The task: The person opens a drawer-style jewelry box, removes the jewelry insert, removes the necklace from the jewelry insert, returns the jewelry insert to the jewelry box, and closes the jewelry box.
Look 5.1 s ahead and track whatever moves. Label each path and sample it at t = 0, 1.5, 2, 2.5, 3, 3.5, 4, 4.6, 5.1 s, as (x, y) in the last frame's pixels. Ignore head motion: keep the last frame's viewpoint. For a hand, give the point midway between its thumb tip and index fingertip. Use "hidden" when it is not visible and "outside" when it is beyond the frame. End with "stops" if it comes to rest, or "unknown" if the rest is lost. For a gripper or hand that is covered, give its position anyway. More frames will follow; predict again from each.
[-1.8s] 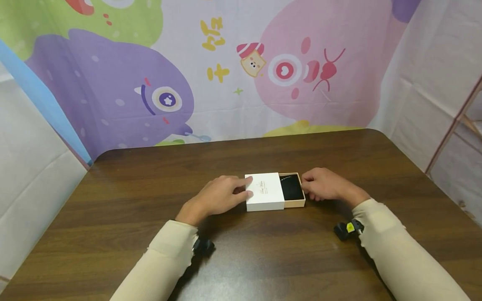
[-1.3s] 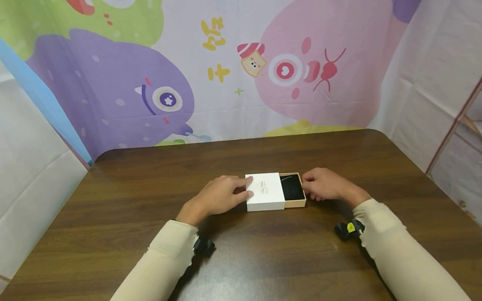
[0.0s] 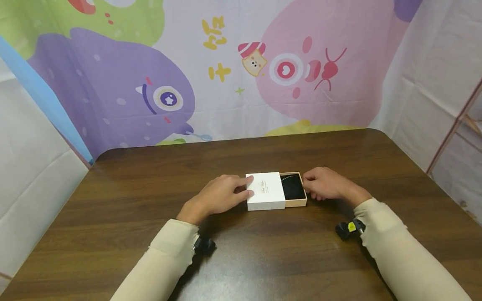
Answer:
right hand: (301, 187) (304, 187) (306, 187) (307, 187) (307, 187) (310, 186) (313, 186) stops

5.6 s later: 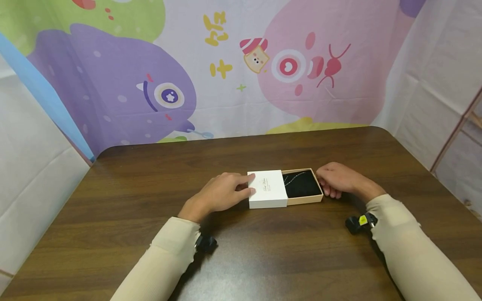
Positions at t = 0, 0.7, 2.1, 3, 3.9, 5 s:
right hand: (317, 180) (315, 178) (302, 177) (301, 185) (303, 189) (304, 188)

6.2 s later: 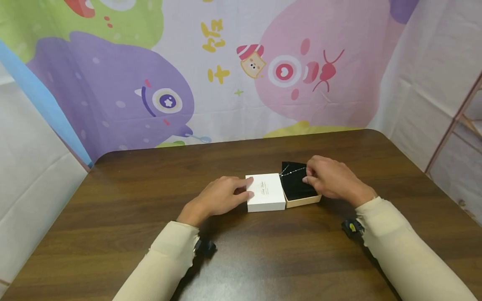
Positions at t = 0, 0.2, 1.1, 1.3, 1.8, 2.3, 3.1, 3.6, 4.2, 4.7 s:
black jewelry insert pad: (299, 178) (299, 176) (299, 168) (299, 166) (298, 164) (297, 161) (298, 155) (298, 151) (299, 148) (296, 151)
thin chain necklace with pendant: (291, 171) (291, 170) (291, 165) (291, 163) (290, 162) (289, 161) (289, 159) (288, 157) (292, 156) (291, 160)
right hand: (302, 178) (302, 177) (304, 170) (304, 168) (303, 167) (302, 165) (304, 160) (306, 157) (306, 156) (303, 158)

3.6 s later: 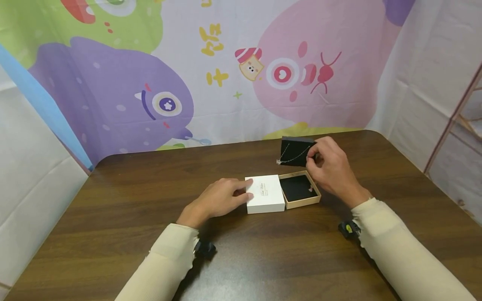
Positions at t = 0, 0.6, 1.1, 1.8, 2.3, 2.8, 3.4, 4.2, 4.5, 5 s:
black jewelry insert pad: (297, 152) (297, 149) (295, 152) (289, 156) (288, 157) (286, 159) (284, 162) (279, 164) (277, 166) (276, 168)
thin chain necklace with pendant: (287, 158) (291, 158) (289, 162) (284, 165) (282, 166) (281, 168) (278, 171) (274, 174) (272, 175) (271, 179)
left hand: (250, 186) (250, 186) (250, 186) (250, 186) (250, 186) (250, 186) (247, 180) (255, 180) (255, 180) (259, 180)
right hand: (305, 158) (305, 157) (302, 159) (297, 162) (295, 163) (293, 164) (291, 166) (286, 169) stops

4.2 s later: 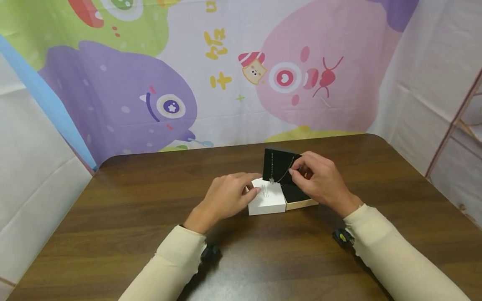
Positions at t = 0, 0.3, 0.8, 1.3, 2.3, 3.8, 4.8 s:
black jewelry insert pad: (281, 166) (279, 168) (278, 170) (276, 172) (274, 180) (279, 191) (279, 200)
thin chain necklace with pendant: (276, 176) (274, 177) (273, 181) (271, 184) (271, 189) (270, 183) (267, 183)
left hand: (257, 181) (257, 182) (262, 182) (264, 186) (261, 190) (258, 180) (251, 176)
right hand: (288, 171) (287, 171) (286, 173) (283, 174) (281, 179) (283, 182) (284, 187)

